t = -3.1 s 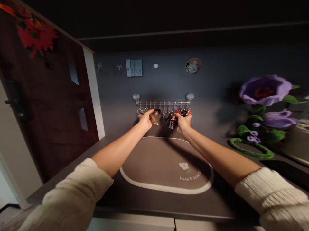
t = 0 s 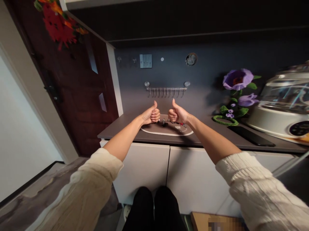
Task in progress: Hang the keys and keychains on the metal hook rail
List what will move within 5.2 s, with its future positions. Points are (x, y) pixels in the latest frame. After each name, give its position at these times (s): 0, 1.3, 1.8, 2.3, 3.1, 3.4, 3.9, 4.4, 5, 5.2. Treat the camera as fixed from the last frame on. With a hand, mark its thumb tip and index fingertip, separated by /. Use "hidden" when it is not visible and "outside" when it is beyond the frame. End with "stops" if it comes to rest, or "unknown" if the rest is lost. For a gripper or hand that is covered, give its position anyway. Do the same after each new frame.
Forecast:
key with pink loop keychain: (154, 119) (154, 119) (154, 119) (154, 119) (152, 115) (154, 114) (156, 114) (158, 114) (157, 100) (153, 99)
left hand: (156, 100)/(152, 113) (157, 112)/(158, 113) (155, 116)/(158, 117) (155, 115)/(157, 117) (153, 107)/(155, 105) (153, 105)/(154, 105) (156, 106)/(156, 106) (157, 106)/(158, 106) (149, 105)/(150, 108) (147, 106)/(149, 108)
right hand: (173, 99)/(175, 114) (163, 107)/(163, 108) (162, 111)/(161, 111) (161, 113)/(159, 113) (157, 112)/(156, 112) (157, 111)/(156, 110) (157, 109)/(157, 109) (158, 108)/(159, 109) (157, 95)/(159, 96) (154, 94)/(155, 94)

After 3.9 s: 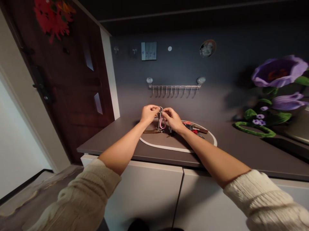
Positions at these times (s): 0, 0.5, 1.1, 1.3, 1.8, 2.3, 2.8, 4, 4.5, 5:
key with pink loop keychain: (161, 119) (164, 119) (163, 100) (157, 100) (154, 101) stops
left hand: (160, 108)/(160, 109) (163, 108)/(163, 108) (151, 107)/(153, 110) (149, 108)/(151, 111) (148, 108)/(149, 110) (148, 108)/(149, 111) (150, 111)/(151, 114) (159, 127)/(159, 127) (160, 123)/(159, 123) (161, 118)/(160, 120)
right hand: (162, 112)/(162, 113) (164, 111)/(165, 112) (162, 93)/(165, 95) (158, 93)/(159, 94) (155, 94)/(155, 93) (155, 96)/(156, 97) (159, 105)/(160, 104) (166, 124)/(164, 124) (164, 123)/(163, 124) (164, 122)/(163, 122)

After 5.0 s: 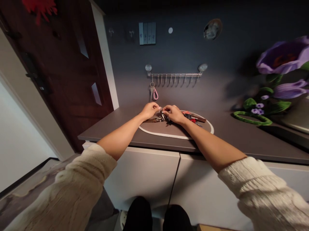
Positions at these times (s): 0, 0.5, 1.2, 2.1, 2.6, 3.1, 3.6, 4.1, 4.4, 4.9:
small metal key set on a ring: (162, 115) (161, 111) (165, 106) (160, 87) (159, 89) (158, 89) stops
left hand: (161, 108)/(160, 109) (161, 105)/(159, 107) (167, 99)/(164, 102) (156, 104)/(155, 108) (156, 104)/(155, 108) (157, 105)/(156, 108) (159, 108)/(160, 109) (160, 116)/(161, 114) (158, 119)/(160, 117) (158, 116)/(159, 116)
right hand: (164, 112)/(162, 112) (164, 108)/(163, 110) (168, 102)/(168, 104) (162, 80)/(160, 81) (161, 84)/(160, 85) unknown

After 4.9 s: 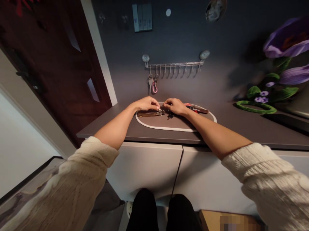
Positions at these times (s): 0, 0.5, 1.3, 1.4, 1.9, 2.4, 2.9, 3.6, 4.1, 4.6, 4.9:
keychain with brown leather strap: (151, 114) (151, 113) (152, 112) (152, 112) (154, 110) (157, 108) (158, 108) (170, 101) (170, 102) (166, 100) (167, 99)
left hand: (159, 109)/(160, 109) (160, 103)/(158, 105) (158, 96)/(155, 100) (158, 95)/(155, 100) (157, 88)/(155, 93) (156, 85)/(153, 92) (156, 87)/(155, 93) (164, 98)/(161, 101) (164, 95)/(164, 94) (163, 92)/(162, 94) (163, 92)/(163, 94)
right hand: (165, 106)/(164, 107) (165, 106)/(164, 107) (164, 104)/(163, 106) (163, 103)/(162, 105) (162, 99)/(162, 102) (162, 98)/(163, 99) (165, 95)/(166, 96) (170, 89)/(168, 91) (166, 92)/(165, 94) (165, 93)/(165, 95) (166, 93)/(166, 96)

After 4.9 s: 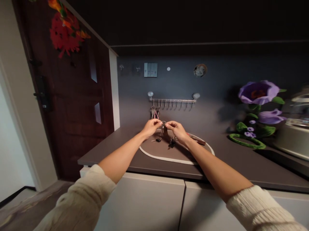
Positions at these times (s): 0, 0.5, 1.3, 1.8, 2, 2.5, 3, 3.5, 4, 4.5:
keychain with brown leather strap: (167, 130) (166, 118) (161, 116) stops
small black-headed key: (157, 140) (157, 140) (157, 140) (157, 140) (157, 140) (157, 140) (157, 140) (157, 140) (158, 137) (159, 132)
left hand: (163, 123)/(162, 124) (157, 122)/(158, 123) (155, 121)/(156, 123) (154, 122)/(156, 123) (154, 122)/(156, 124) (158, 127)/(158, 127) (160, 135)/(160, 137) (161, 138)/(159, 139) (162, 133)/(160, 135) (161, 127)/(159, 128)
right hand: (165, 124)/(166, 126) (165, 110)/(166, 113) (164, 107)/(163, 108) (164, 109)/(163, 110) (164, 111)/(164, 111) (166, 116)/(166, 115) (165, 133)/(164, 133) (163, 136)/(162, 137) (163, 135)/(162, 137) (162, 131)/(162, 131)

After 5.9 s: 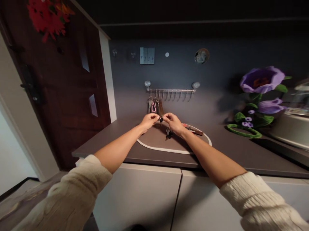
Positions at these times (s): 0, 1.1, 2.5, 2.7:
small black-headed key: (161, 119) (165, 100) (165, 105) (163, 102)
right hand: (163, 117)/(164, 118) (167, 94)/(166, 96) (166, 101)/(166, 102) (168, 105)/(167, 106)

